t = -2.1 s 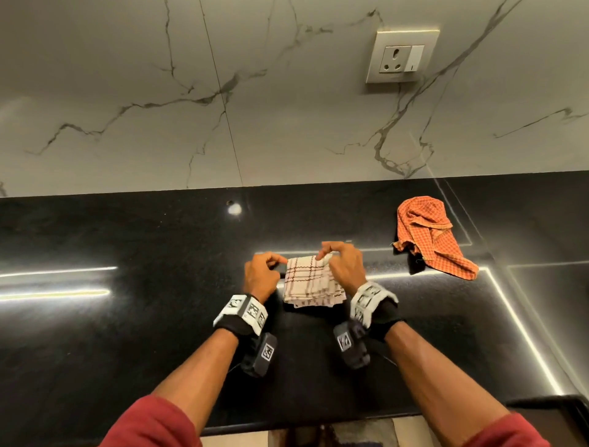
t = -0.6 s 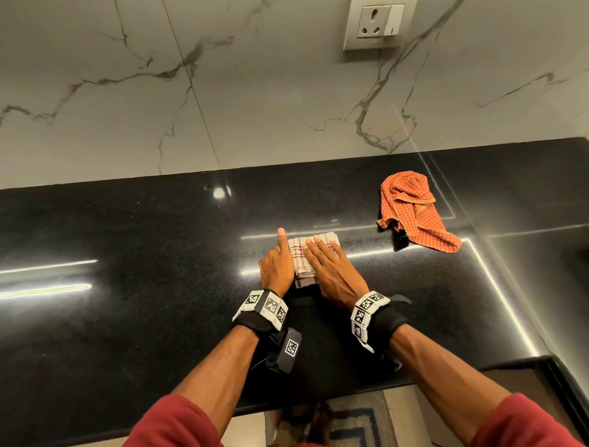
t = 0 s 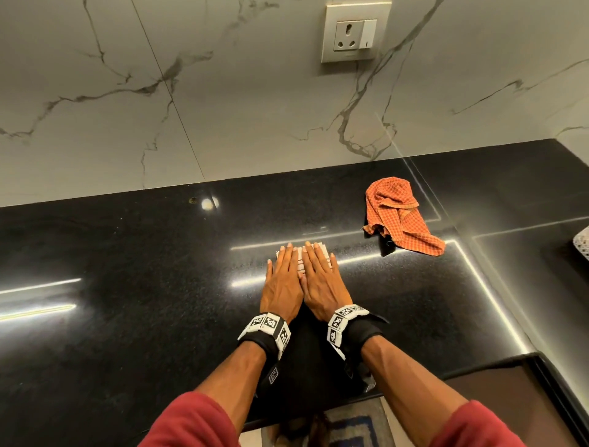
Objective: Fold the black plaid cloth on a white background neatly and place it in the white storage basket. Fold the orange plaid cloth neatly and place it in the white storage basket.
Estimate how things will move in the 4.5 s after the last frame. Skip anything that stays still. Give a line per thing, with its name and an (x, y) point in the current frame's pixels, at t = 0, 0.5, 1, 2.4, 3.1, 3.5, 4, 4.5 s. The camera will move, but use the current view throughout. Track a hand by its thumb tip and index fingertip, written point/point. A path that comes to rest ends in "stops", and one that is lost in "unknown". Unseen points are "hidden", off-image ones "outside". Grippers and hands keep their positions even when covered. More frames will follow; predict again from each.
white cloth with dark plaid lines: (302, 258) (308, 272) (419, 249) outside outside outside outside hidden
orange plaid cloth: (399, 216) (399, 216) (399, 216) (399, 216) (395, 210) (394, 217) (390, 228) (342, 235)
left hand: (295, 273)/(293, 247) (305, 267)/(288, 267) (432, 252)/(425, 247) outside (412, 236)/(404, 228) (381, 233)/(359, 239) (362, 216)/(358, 225) (324, 198)/(330, 206)
right hand: (303, 275)/(308, 250) (326, 269)/(336, 248) (448, 250)/(436, 258) outside (426, 243)/(429, 232) (411, 231)/(410, 234) (382, 262)/(383, 239) (355, 196)/(359, 201)

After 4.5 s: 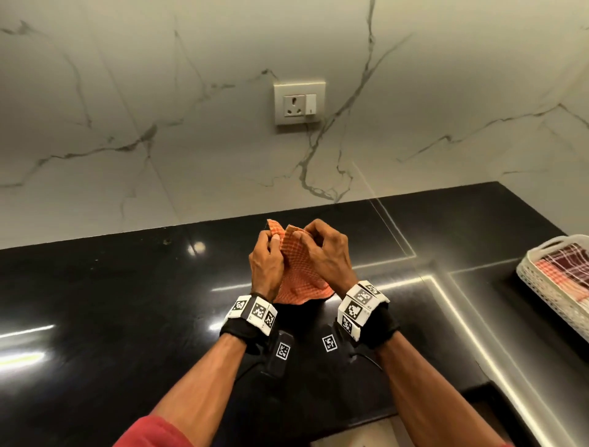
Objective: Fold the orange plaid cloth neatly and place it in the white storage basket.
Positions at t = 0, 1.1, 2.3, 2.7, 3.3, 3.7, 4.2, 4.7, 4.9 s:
orange plaid cloth: (296, 269) (262, 279) (283, 238) (266, 255) (263, 270) (245, 251) (231, 268) (219, 279) (221, 268)
left hand: (274, 235)/(281, 242) (242, 224)/(247, 224) (220, 234)/(217, 225) (257, 193)/(255, 199) (252, 201)/(254, 204) (201, 198)/(212, 199) (223, 225)/(222, 224) (207, 243)/(205, 239) (180, 261)/(174, 252)
right hand: (297, 233)/(303, 237) (250, 219)/(253, 216) (276, 182)/(281, 185) (257, 191)/(263, 192) (253, 212)/(261, 203) (266, 228)/(283, 241) (266, 232)/(273, 238) (257, 265)/(257, 265) (263, 217)/(265, 219)

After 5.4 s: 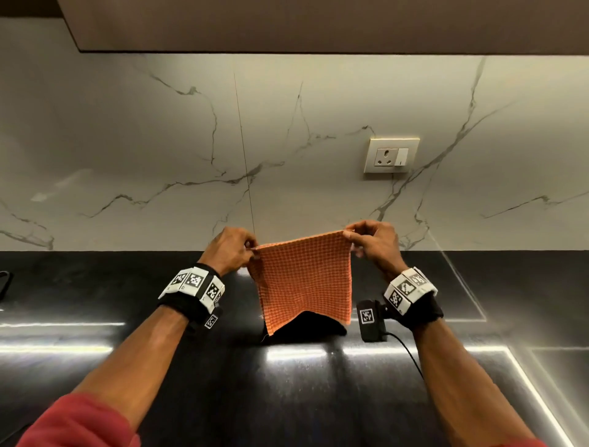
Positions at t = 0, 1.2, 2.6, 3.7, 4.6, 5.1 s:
orange plaid cloth: (305, 278) (299, 326) (297, 328) (298, 308) (307, 336) (323, 352)
left hand: (256, 253)/(257, 247) (294, 325)/(280, 307) (272, 315)/(242, 315) (255, 297)/(257, 287) (293, 320)/(285, 306) (313, 333)/(289, 344)
right hand: (345, 234)/(345, 233) (296, 345)/(319, 315) (325, 312)/(347, 307) (341, 290)/(343, 287) (310, 331)/(312, 315) (340, 320)/(352, 300)

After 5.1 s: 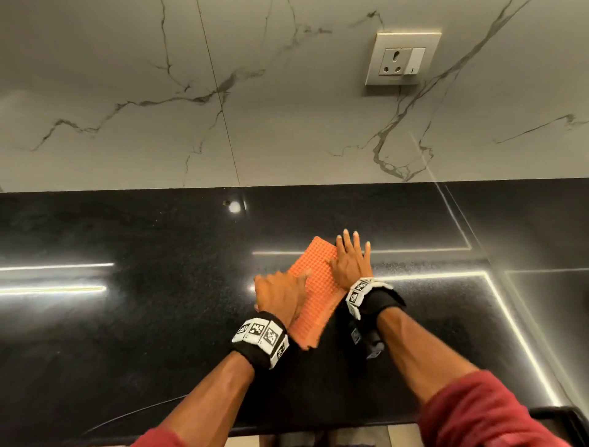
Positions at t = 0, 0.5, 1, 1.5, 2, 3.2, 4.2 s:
orange plaid cloth: (314, 288) (328, 293) (307, 293) (300, 259) (302, 260) (291, 282) (563, 323)
left hand: (303, 271)/(279, 282) (321, 276)/(310, 290) (298, 271)/(303, 275) (285, 262)/(281, 233) (282, 254)/(276, 244) (276, 285)/(253, 271) (559, 307)/(550, 308)
right hand: (332, 257)/(345, 236) (335, 290)/(351, 291) (320, 270)/(321, 279) (313, 254)/(322, 233) (323, 245)/(326, 241) (311, 283)/(335, 269) (587, 335)/outside

